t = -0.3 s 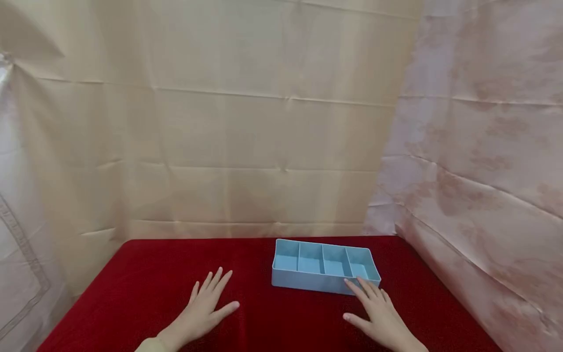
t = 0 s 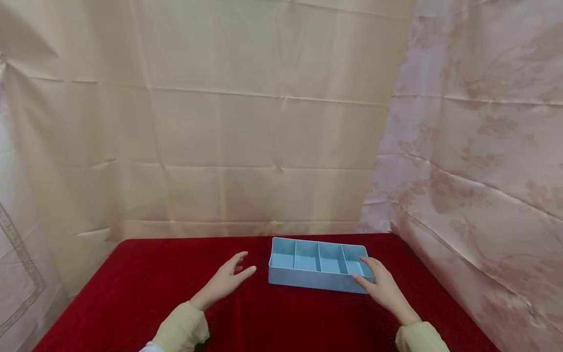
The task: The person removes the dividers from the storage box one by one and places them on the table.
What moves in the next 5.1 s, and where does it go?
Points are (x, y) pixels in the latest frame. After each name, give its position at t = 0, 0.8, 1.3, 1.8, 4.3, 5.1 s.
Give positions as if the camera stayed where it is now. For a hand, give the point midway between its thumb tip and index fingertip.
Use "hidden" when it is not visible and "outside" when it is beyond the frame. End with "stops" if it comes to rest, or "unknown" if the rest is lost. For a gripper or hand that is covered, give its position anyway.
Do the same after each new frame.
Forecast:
light blue storage box: (320, 265) (320, 265) (315, 266) (293, 272) (272, 275) (272, 275)
light blue divider panel: (343, 260) (343, 260) (343, 260) (343, 260) (301, 271) (304, 267)
left hand: (252, 261) (274, 256) (268, 259) (244, 266) (231, 271) (231, 271)
right hand: (357, 268) (371, 268) (366, 270) (345, 271) (301, 260) (301, 255)

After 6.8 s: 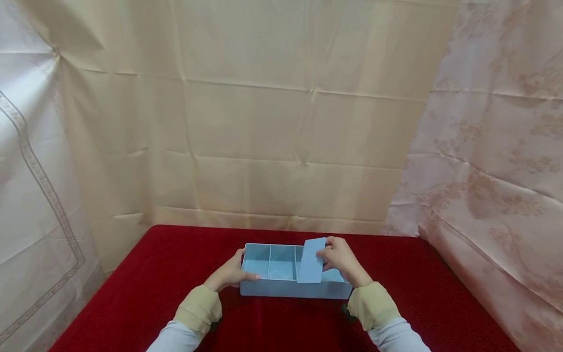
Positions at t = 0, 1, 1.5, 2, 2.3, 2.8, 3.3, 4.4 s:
light blue divider panel: (311, 260) (273, 310) (264, 318) (264, 321) stops
right hand: (318, 252) (279, 299) (273, 308) (274, 314) (273, 318) (273, 318) (273, 316) (298, 247)

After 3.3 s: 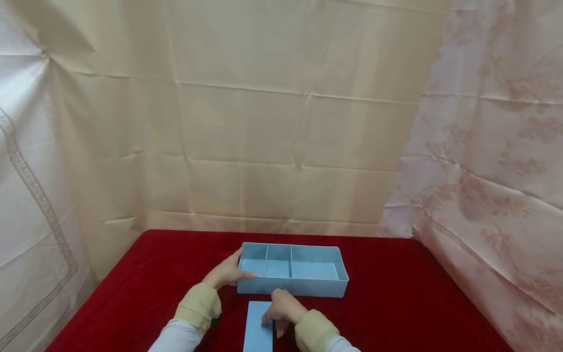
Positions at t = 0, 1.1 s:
right hand: (269, 319) (293, 249)

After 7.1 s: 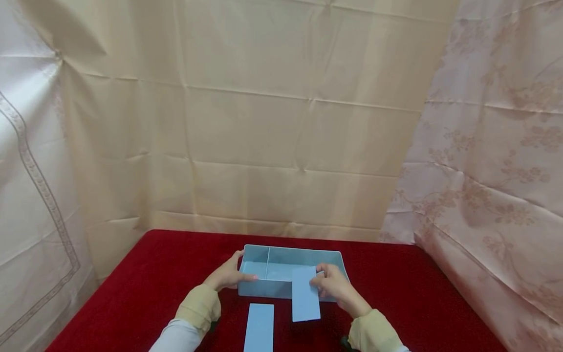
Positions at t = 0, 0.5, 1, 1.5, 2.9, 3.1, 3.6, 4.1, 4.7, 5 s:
light blue divider panel: (305, 293) (304, 310) (304, 318) (302, 323) (301, 328) stops
right hand: (312, 280) (310, 297) (310, 305) (308, 311) (306, 321) stops

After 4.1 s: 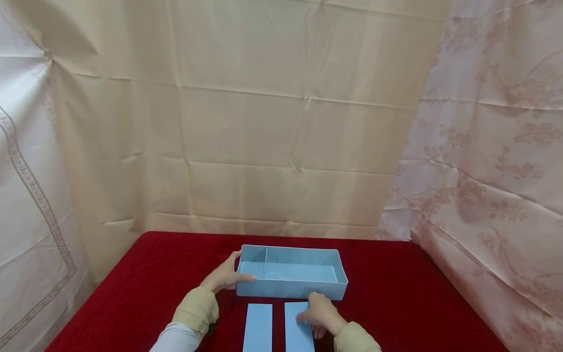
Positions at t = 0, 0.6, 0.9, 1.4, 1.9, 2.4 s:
right hand: (304, 317) (304, 317) (305, 317) (305, 305) (300, 266) (274, 250)

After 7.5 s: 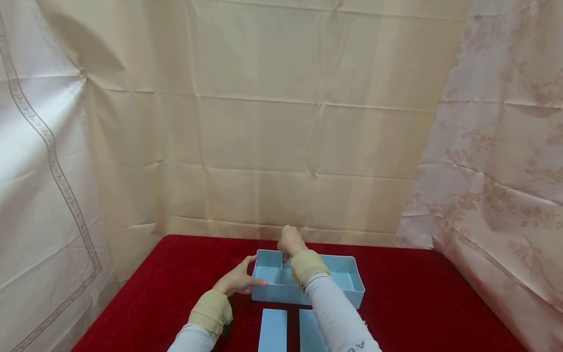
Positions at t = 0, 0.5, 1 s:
light blue divider panel: (281, 263) (285, 259) (304, 255)
right hand: (284, 247) (289, 242) (314, 244)

